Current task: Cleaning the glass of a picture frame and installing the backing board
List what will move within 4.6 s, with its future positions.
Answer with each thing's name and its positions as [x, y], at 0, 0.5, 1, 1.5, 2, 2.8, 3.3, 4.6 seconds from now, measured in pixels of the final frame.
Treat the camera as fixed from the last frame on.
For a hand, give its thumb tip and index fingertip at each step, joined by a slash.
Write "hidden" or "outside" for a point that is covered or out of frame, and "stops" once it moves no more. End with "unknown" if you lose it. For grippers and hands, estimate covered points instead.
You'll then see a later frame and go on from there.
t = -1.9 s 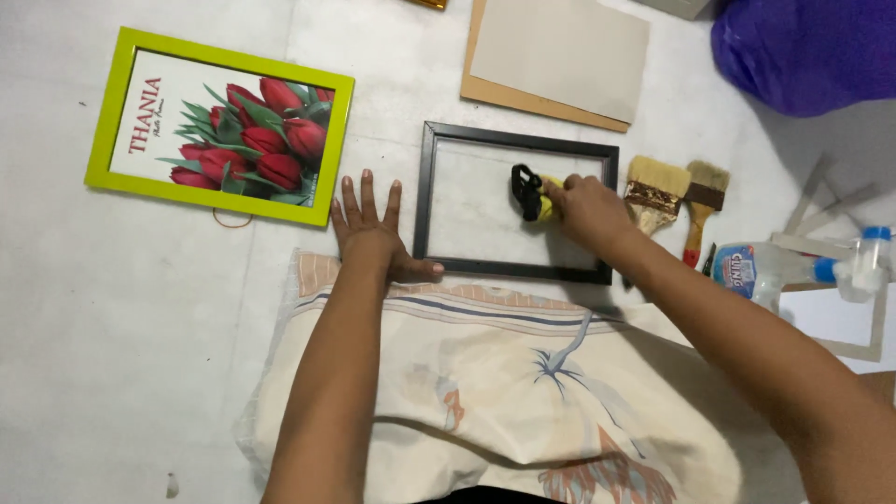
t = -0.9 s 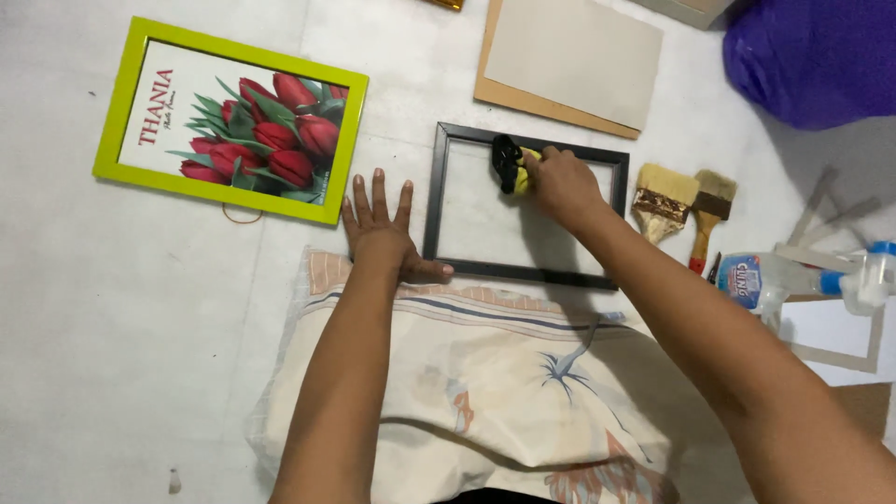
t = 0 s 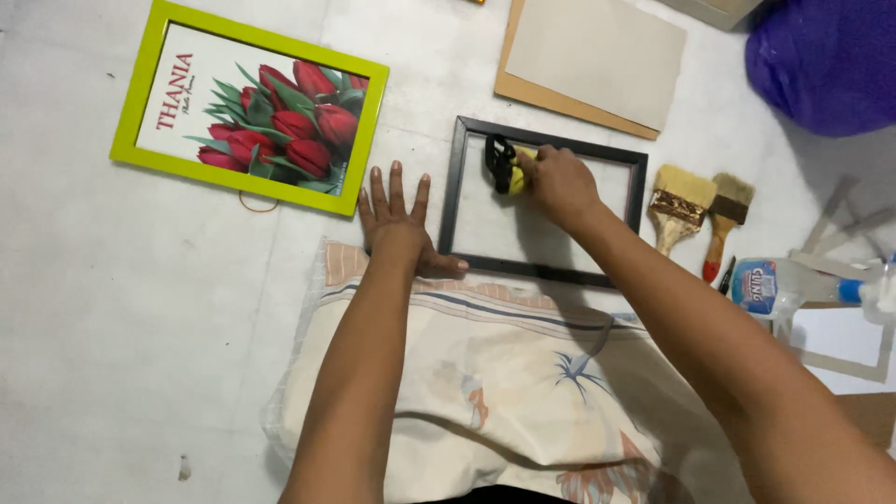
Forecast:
yellow cloth with black trim: [512, 168] [490, 242] [485, 148] [522, 225] [543, 195] [600, 185] [503, 155] [825, 248]
right hand: [532, 181]/[517, 159] [502, 262]/[491, 217] [506, 162]/[494, 145] [533, 249]/[524, 209] [537, 229]/[553, 212] [580, 208]/[598, 200] [482, 194]/[497, 177] [682, 251]/[691, 246]

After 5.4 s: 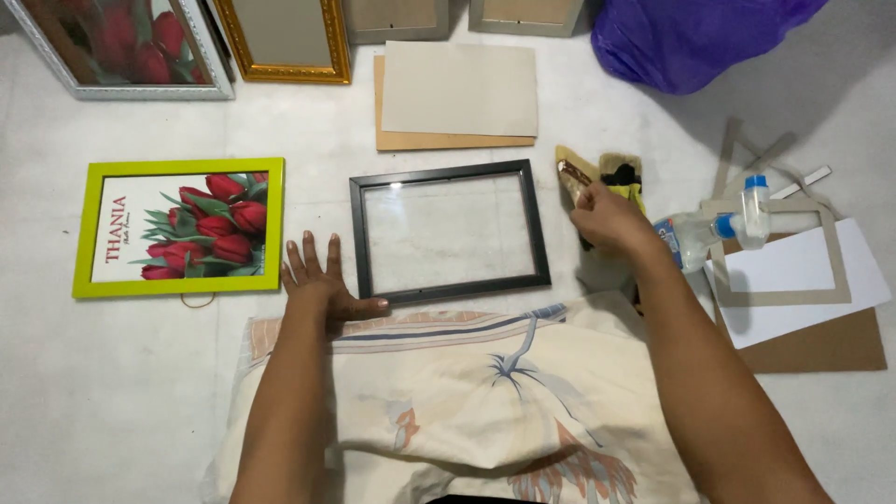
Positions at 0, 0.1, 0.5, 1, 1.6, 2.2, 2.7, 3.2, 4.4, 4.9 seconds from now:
wide paintbrush with green-tipped handle: [577, 179] [579, 171] [585, 156] [475, 216] [508, 239] [543, 223] [541, 200] [535, 240] [515, 237] [498, 206]
right hand: [577, 220]/[582, 217] [580, 207]/[574, 207] [573, 154]/[568, 165] [489, 214]/[486, 202] [511, 229]/[516, 228] [546, 218]/[548, 221] [554, 186]/[556, 189] [543, 197]/[552, 212] [505, 219]/[529, 223] [497, 193]/[516, 204]

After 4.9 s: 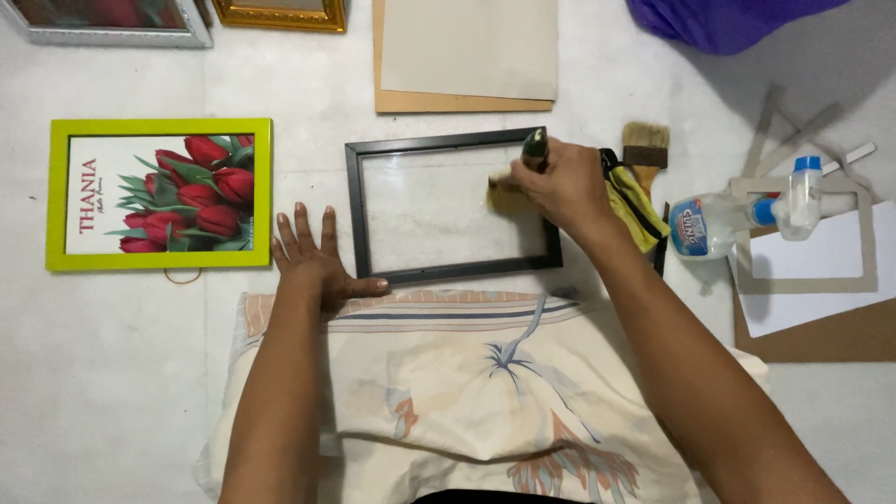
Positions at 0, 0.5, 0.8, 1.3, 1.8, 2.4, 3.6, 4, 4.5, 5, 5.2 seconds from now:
wide paintbrush with green-tipped handle: [512, 182] [506, 151] [509, 191] [483, 214] [481, 209] [497, 165] [478, 209] [490, 228] [500, 239] [507, 250] [501, 258]
left hand: [391, 287]/[327, 210] [392, 287]/[328, 210] [393, 288]/[329, 211] [394, 289]/[329, 211] [393, 288]/[329, 210] [393, 290]/[329, 211] [384, 254]/[328, 184] [386, 322]/[345, 271] [369, 352]/[323, 300] [367, 377]/[344, 329] [374, 413]/[353, 361]
right hand: [513, 169]/[533, 182] [518, 157]/[529, 162] [505, 178]/[525, 185] [490, 207]/[496, 202] [484, 194]/[492, 188] [503, 170]/[510, 161] [484, 216]/[489, 203] [495, 242]/[507, 233] [516, 252]/[508, 229] [517, 262]/[519, 233] [515, 268]/[515, 241]

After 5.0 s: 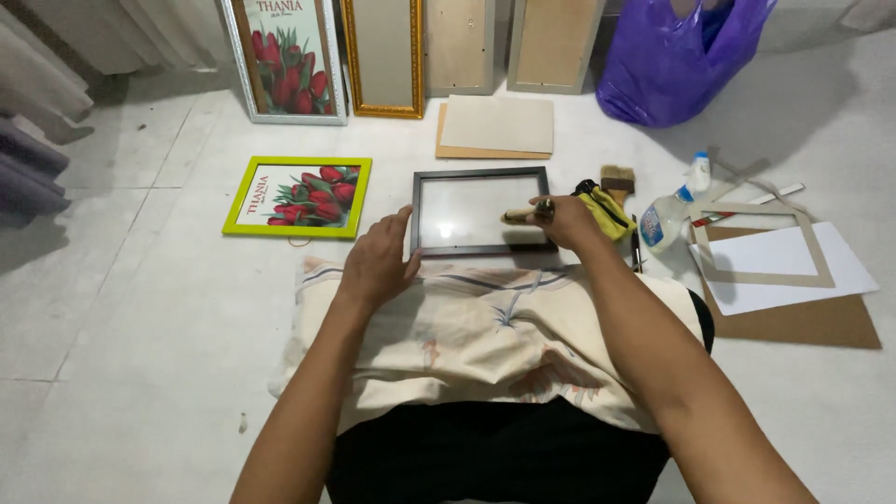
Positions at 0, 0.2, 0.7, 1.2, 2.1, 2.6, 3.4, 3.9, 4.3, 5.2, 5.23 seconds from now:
wide paintbrush with green-tipped handle: [522, 216] [515, 212] [507, 184] [497, 164] [515, 183] [516, 171] [488, 170] [471, 181] [433, 157] [414, 139] [415, 143]
left hand: [416, 249]/[407, 206] [417, 266]/[409, 225] [431, 254]/[428, 227] [487, 186]/[488, 162] [502, 194]/[496, 188] [513, 181]/[510, 183] [483, 176]/[487, 175] [464, 179]/[458, 183] [432, 167]/[424, 170] [412, 146]/[401, 151] [415, 147]/[403, 151]
right hand: [529, 222]/[531, 205] [525, 217]/[526, 202] [519, 196]/[517, 180] [502, 171]/[504, 167] [540, 176]/[528, 163] [552, 155]/[534, 147] [547, 156]/[530, 149] stops

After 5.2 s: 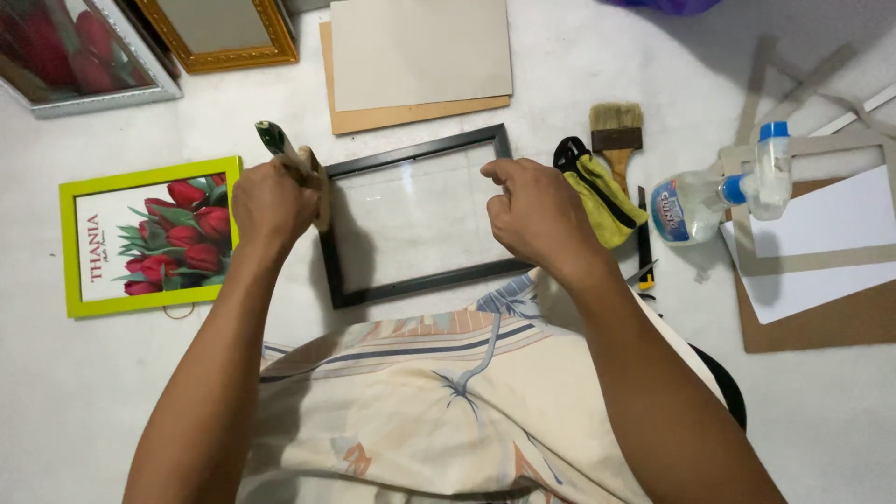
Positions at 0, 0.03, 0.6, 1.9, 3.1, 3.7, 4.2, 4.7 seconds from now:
yellow cloth with black trim: [602, 195] [602, 195] [602, 195] [602, 195] [633, 199] [468, 185] [472, 237] [499, 239]
wide paintbrush with green-tipped handle: [311, 178] [314, 184] [402, 247] [438, 114] [596, 150] stops
left hand: [312, 190]/[300, 194] [315, 192]/[302, 194] [384, 241]/[379, 243] [450, 136]/[428, 158] [612, 218]/[626, 201] [421, 171]/[448, 160] [378, 267]/[338, 226] [356, 306]/[309, 241]
right hand: [508, 205]/[486, 179] [508, 204]/[486, 178] [508, 201]/[486, 176] [499, 196]/[480, 182] [509, 171]/[487, 169] [472, 179]/[494, 132] [472, 222]/[476, 205] [501, 252]/[523, 225]

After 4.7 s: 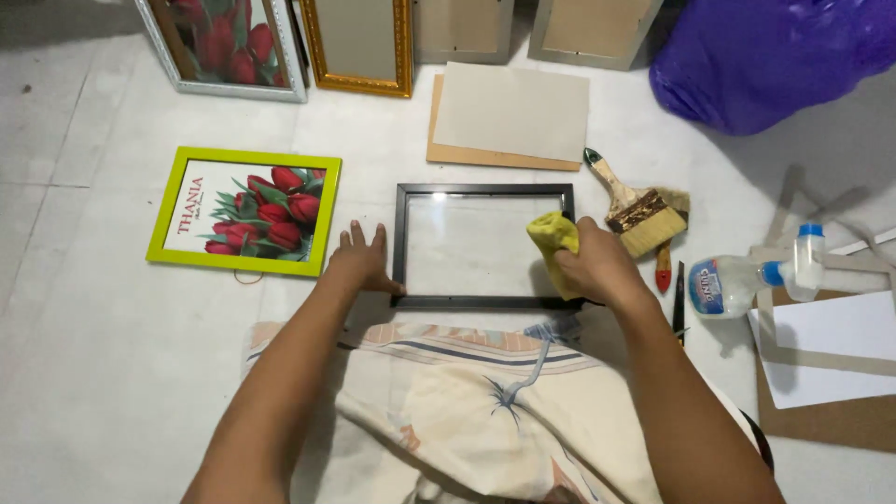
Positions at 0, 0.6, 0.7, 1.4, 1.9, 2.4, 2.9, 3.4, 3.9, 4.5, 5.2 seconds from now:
yellow cloth with black trim: [557, 249] [547, 244] [544, 248] [535, 248] [430, 281] [426, 211] [442, 278] [429, 217] [422, 272] [428, 213] [425, 247]
left hand: [409, 289]/[380, 226] [431, 285]/[384, 218] [430, 286]/[384, 217] [424, 290]/[380, 223] [424, 291]/[380, 224] [429, 286]/[384, 221] [428, 287]/[385, 221] [428, 285]/[384, 217] [428, 287]/[384, 218] [428, 278]/[384, 216] [412, 233]/[385, 218]
right hand: [559, 258]/[577, 243] [559, 253]/[571, 220] [559, 259]/[570, 219] [564, 257]/[557, 210] [441, 312]/[433, 276] [445, 224]/[430, 211] [452, 297]/[438, 280] [446, 230]/[429, 204] [453, 283]/[435, 260] [444, 228]/[435, 207] [439, 264]/[430, 257]

